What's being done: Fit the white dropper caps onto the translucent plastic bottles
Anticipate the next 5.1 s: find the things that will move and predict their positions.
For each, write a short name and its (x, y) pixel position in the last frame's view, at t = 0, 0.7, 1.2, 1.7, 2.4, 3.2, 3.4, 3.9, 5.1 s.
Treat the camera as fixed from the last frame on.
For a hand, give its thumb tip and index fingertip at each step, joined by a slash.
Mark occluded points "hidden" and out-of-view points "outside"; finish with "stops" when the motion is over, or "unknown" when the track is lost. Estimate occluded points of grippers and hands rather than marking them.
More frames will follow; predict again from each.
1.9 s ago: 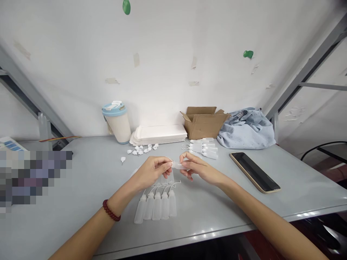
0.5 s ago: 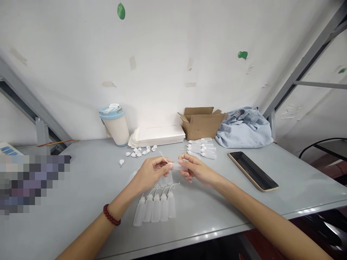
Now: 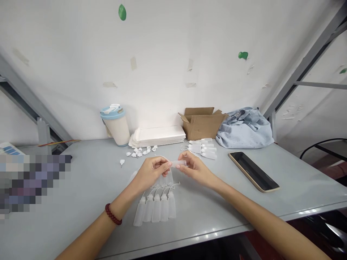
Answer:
translucent plastic bottle: (179, 164) (178, 164) (180, 163) (182, 163) (182, 165) (182, 165) (182, 167) (196, 155) (194, 155)
white dropper cap: (171, 164) (170, 165) (173, 165) (175, 166) (176, 169) (176, 168) (176, 169) (189, 152) (189, 153)
white dropper cap: (122, 162) (122, 162) (122, 162) (122, 162) (122, 162) (122, 162) (122, 162) (122, 162) (129, 161)
left hand: (173, 163)/(172, 169) (170, 159)/(171, 168) (174, 167)/(174, 175) (177, 164)/(174, 179) (177, 171)/(175, 178) (178, 167)/(171, 180) (177, 171)/(171, 181) (159, 157)/(158, 161) (129, 163)/(130, 161)
right hand: (176, 165)/(180, 163) (178, 163)/(180, 163) (181, 159)/(182, 163) (181, 160)/(180, 162) (182, 155)/(185, 166) (180, 162)/(178, 170) (180, 160)/(183, 172) (195, 143)/(193, 148) (174, 179)/(167, 178)

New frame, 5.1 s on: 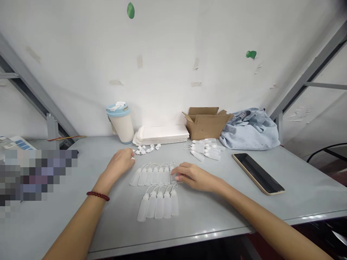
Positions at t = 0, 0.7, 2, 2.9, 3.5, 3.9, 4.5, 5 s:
translucent plastic bottle: (173, 176) (179, 164) (179, 164) (182, 162) (182, 162) (182, 164) (200, 149) (199, 148)
white dropper cap: (133, 158) (167, 157) (172, 162) (173, 161) (175, 162) (176, 164) (193, 146) (193, 146)
left hand: (132, 160)/(133, 158) (170, 159)/(171, 161) (175, 159)/(173, 172) (177, 161)/(175, 168) (178, 162)/(176, 171) (178, 165)/(178, 167) (144, 151)/(150, 149) (147, 153)/(154, 154)
right hand: (177, 178)/(170, 176) (180, 171)/(178, 172) (184, 160)/(184, 162) (181, 162)/(179, 162) (183, 162)/(178, 164) (183, 157)/(189, 168) (203, 144)/(200, 142) (208, 145)/(205, 141)

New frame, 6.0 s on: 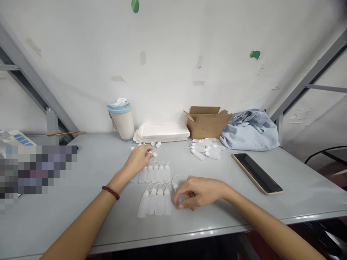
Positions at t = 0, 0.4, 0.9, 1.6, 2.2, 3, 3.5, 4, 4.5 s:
translucent plastic bottle: (179, 196) (181, 177) (177, 166) (177, 170) (180, 163) (180, 164) (181, 161) stops
white dropper cap: (150, 152) (162, 155) (171, 155) (171, 162) (173, 161) (173, 165) (174, 161) stops
left hand: (152, 153)/(154, 151) (167, 157)/(162, 154) (171, 158)/(172, 156) (172, 162)/(174, 161) (174, 159)/(173, 163) (176, 158)/(175, 169) (177, 160)/(175, 167) (178, 157)/(176, 169) (178, 162)/(177, 169)
right hand: (182, 210)/(176, 210) (184, 187)/(181, 190) (181, 178)/(176, 181) (184, 178)/(185, 179) (183, 159)/(185, 162) (184, 156)/(180, 164) (185, 156)/(182, 162) (187, 152)/(184, 163) (184, 159)/(184, 167)

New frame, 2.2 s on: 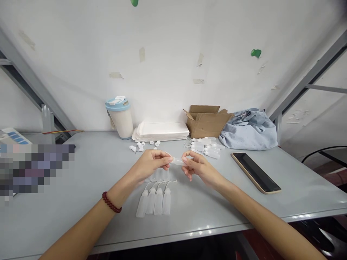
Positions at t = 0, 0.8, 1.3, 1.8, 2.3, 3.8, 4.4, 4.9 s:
translucent plastic bottle: (179, 162) (179, 163) (180, 160) (181, 158) (182, 160) (183, 161) (185, 161) (201, 147)
white dropper cap: (172, 160) (172, 164) (173, 160) (174, 158) (175, 158) (176, 161) (178, 160) (194, 145)
left hand: (173, 159)/(173, 162) (176, 157)/(174, 169) (176, 159)/(174, 166) (177, 157)/(175, 168) (177, 161)/(176, 168) (180, 158)/(173, 173) (175, 160)/(174, 162) (155, 154)/(160, 155)
right hand: (182, 158)/(184, 161) (184, 155)/(180, 163) (185, 155)/(181, 161) (186, 151)/(183, 162) (184, 159)/(184, 166) (182, 161)/(178, 165) (184, 156)/(192, 167) (203, 143)/(201, 140)

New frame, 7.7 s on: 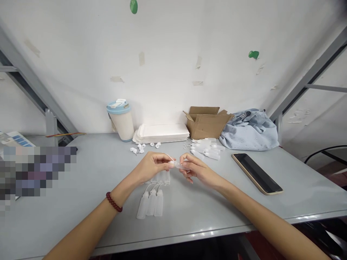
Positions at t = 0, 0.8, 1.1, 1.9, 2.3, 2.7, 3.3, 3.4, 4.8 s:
translucent plastic bottle: (179, 165) (180, 165) (180, 166) (182, 163) (183, 162) (186, 160) (185, 163) (183, 161) (202, 148)
white dropper cap: (172, 163) (174, 164) (174, 165) (175, 163) (174, 162) (178, 162) (178, 164) (177, 162) (194, 146)
left hand: (174, 165)/(174, 166) (177, 159)/(174, 171) (177, 160)/(172, 175) (177, 158)/(173, 171) (178, 163)/(177, 167) (179, 160)/(178, 172) (181, 166)/(178, 177) (180, 165)/(177, 175) (140, 146)/(143, 147)
right hand: (182, 163)/(184, 166) (181, 162)/(184, 164) (182, 162)/(184, 164) (180, 165)/(184, 162) (182, 161)/(186, 163) (184, 159)/(186, 158) (188, 153)/(188, 163) (186, 156)/(185, 162) (200, 147)/(198, 143)

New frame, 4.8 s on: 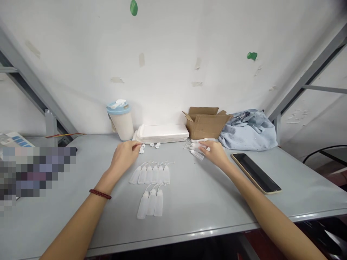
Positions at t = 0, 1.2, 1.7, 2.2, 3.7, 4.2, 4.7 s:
translucent plastic bottle: (166, 174) (167, 175) (172, 169) (177, 165) (182, 168) (182, 167) (181, 159)
white dropper cap: (142, 149) (144, 154) (156, 152) (165, 159) (177, 167) (177, 167) (173, 159)
left hand: (140, 146)/(143, 147) (146, 154)/(143, 159) (160, 152)/(153, 154) (171, 162)/(165, 162) (179, 164)/(176, 176) (180, 164)/(177, 175) (177, 161)/(176, 161)
right hand: (200, 147)/(197, 144) (173, 181)/(165, 176) (172, 178)/(169, 176) (181, 176)/(175, 177) (185, 172)/(188, 167) (184, 170)/(186, 165) (183, 161)/(179, 159)

